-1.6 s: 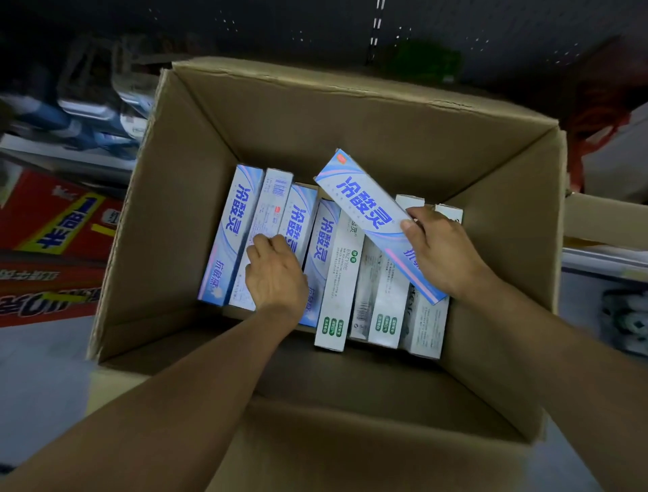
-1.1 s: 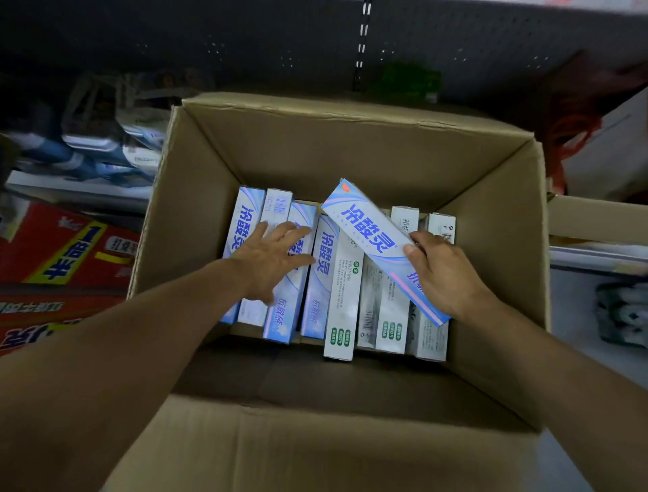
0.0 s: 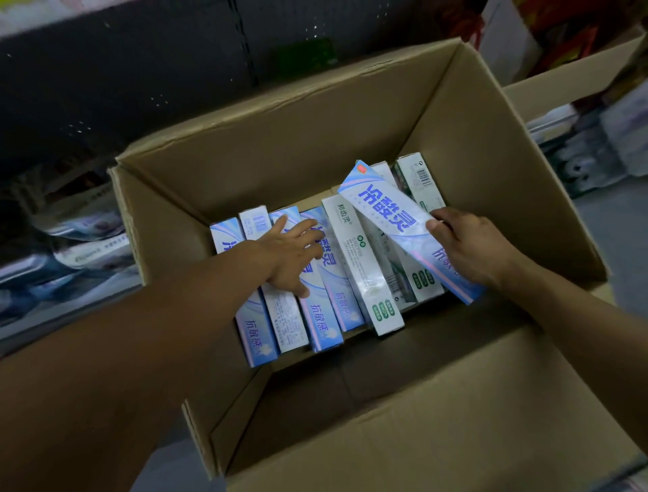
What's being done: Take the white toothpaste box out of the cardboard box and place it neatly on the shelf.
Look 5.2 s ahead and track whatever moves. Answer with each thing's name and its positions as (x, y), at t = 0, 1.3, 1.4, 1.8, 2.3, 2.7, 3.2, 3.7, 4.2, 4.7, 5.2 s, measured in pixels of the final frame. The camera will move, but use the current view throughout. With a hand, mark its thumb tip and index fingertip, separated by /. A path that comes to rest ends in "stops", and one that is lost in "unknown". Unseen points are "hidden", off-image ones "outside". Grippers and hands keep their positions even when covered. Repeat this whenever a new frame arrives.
white and blue toothpaste box: (410, 230) (430, 203) (443, 185) hidden hidden hidden hidden hidden hidden hidden hidden
white and blue toothpaste box: (308, 281) (295, 260) (290, 246) (112, 101) hidden hidden hidden hidden hidden hidden hidden
left hand: (309, 291)/(322, 249) (304, 224)/(265, 226) (294, 208)/(258, 215) unknown
right hand: (428, 215)/(427, 220) (457, 185)/(455, 203) (477, 160)/(473, 184) unknown

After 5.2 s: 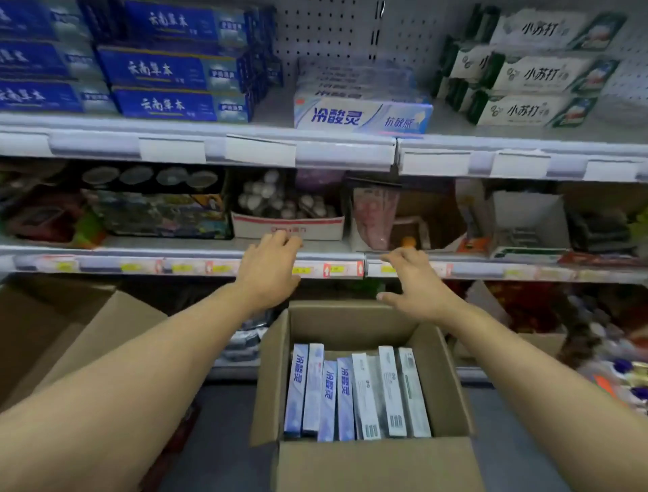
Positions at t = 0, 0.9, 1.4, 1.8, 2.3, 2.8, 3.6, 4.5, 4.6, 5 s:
white and blue toothpaste box: (313, 387) (313, 387) (309, 378) (317, 373) (322, 349) (288, 341) (267, 353) (284, 355) (281, 356) (278, 360)
white and blue toothpaste box: (296, 389) (296, 389) (296, 389) (296, 389) (296, 389) (296, 389) (297, 396) (323, 393) (318, 389) (320, 384)
left hand: (301, 272)/(300, 236) (288, 348)/(285, 326) (289, 354)/(284, 335) (291, 357)/(288, 334) (322, 349)/(312, 348) (272, 336)/(268, 344) (251, 350)/(248, 353) (266, 351)/(259, 356) (264, 353)/(257, 357) (261, 356)/(255, 360)
right hand: (374, 292)/(379, 250) (320, 391)/(329, 364) (305, 395)/(324, 377) (328, 386)/(332, 386) (333, 371)/(326, 357) (324, 361)/(316, 346) (304, 361)/(289, 357) (317, 411)/(332, 390) (320, 408)/(330, 385) (325, 404)/(334, 381)

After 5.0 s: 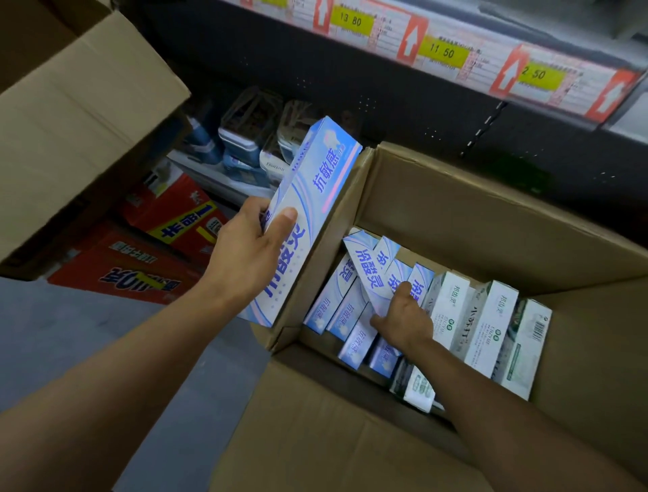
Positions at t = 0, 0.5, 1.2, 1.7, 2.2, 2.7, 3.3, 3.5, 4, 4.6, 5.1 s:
white and blue toothpaste box: (301, 221) (291, 219) outside hidden hidden hidden hidden hidden hidden hidden hidden
white and blue toothpaste box: (377, 287) (397, 286) hidden hidden hidden hidden hidden hidden hidden hidden hidden
left hand: (289, 204)/(281, 207) (283, 189)/(276, 204) unknown
right hand: (372, 315)/(398, 291) (416, 288)/(421, 290) unknown

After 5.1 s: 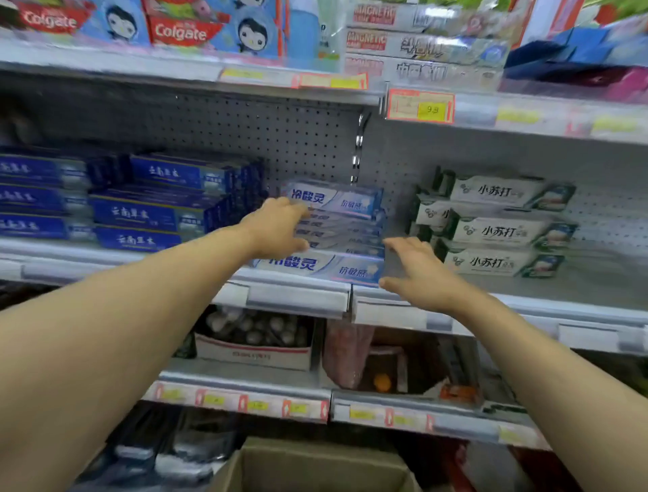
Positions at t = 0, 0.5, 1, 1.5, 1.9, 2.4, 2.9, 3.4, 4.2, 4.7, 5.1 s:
left hand: (310, 241)/(309, 209) (296, 391)/(298, 351) outside outside outside outside outside (276, 483)/(282, 465) (290, 481)/outside outside outside
right hand: (374, 278)/(382, 236) (334, 393)/(330, 343) outside outside outside outside outside outside outside outside outside

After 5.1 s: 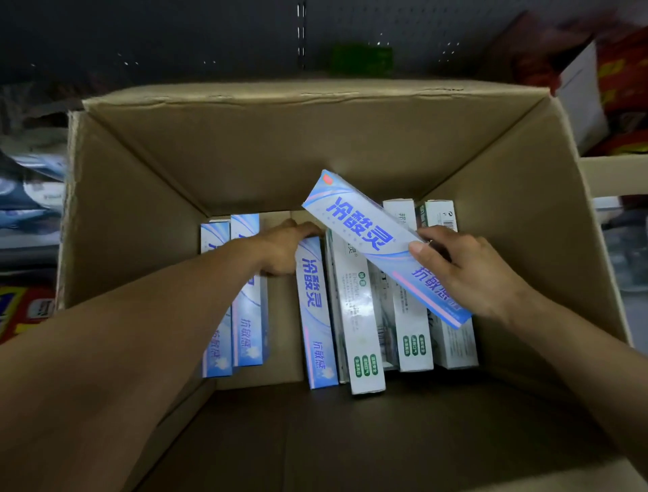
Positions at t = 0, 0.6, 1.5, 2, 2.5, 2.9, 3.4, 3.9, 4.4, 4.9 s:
white and blue toothpaste box: (387, 249) (389, 258) (493, 239) (533, 231) (540, 246) outside hidden hidden hidden hidden
white and blue toothpaste box: (317, 309) (303, 310) (325, 301) (389, 289) (395, 283) (386, 275) hidden hidden hidden hidden
left hand: (300, 266)/(321, 227) (287, 250)/(322, 225) (236, 278)/(249, 246) (343, 279)/(352, 246) (373, 292)/(361, 255) (384, 255)/(344, 233) unknown
right hand: (409, 237)/(410, 239) (413, 245)/(415, 252) (542, 224)/(519, 233) (579, 221)/(559, 247) (587, 236)/(560, 248) outside unknown

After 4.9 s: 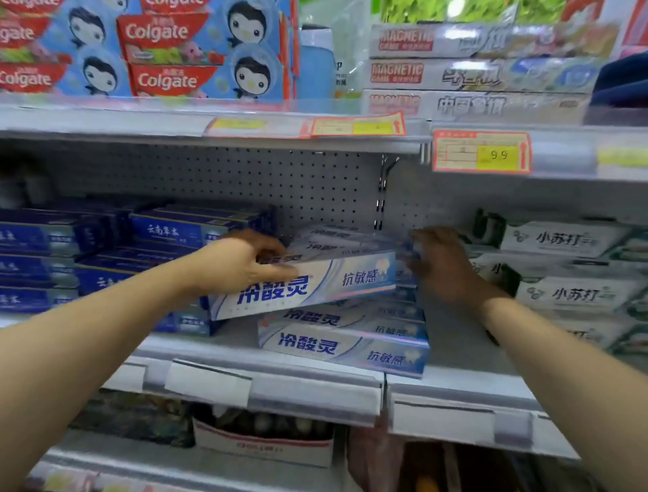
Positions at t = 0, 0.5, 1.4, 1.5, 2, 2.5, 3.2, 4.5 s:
white and blue toothpaste box: (304, 283) (350, 282) (350, 294) (350, 294) hidden hidden hidden hidden
left hand: (300, 271)/(294, 258) (360, 273)/(339, 254) outside/(275, 429) outside/(261, 472) outside outside outside outside
right hand: (407, 260)/(412, 243) (451, 328)/(455, 281) outside/(336, 458) outside outside outside outside outside

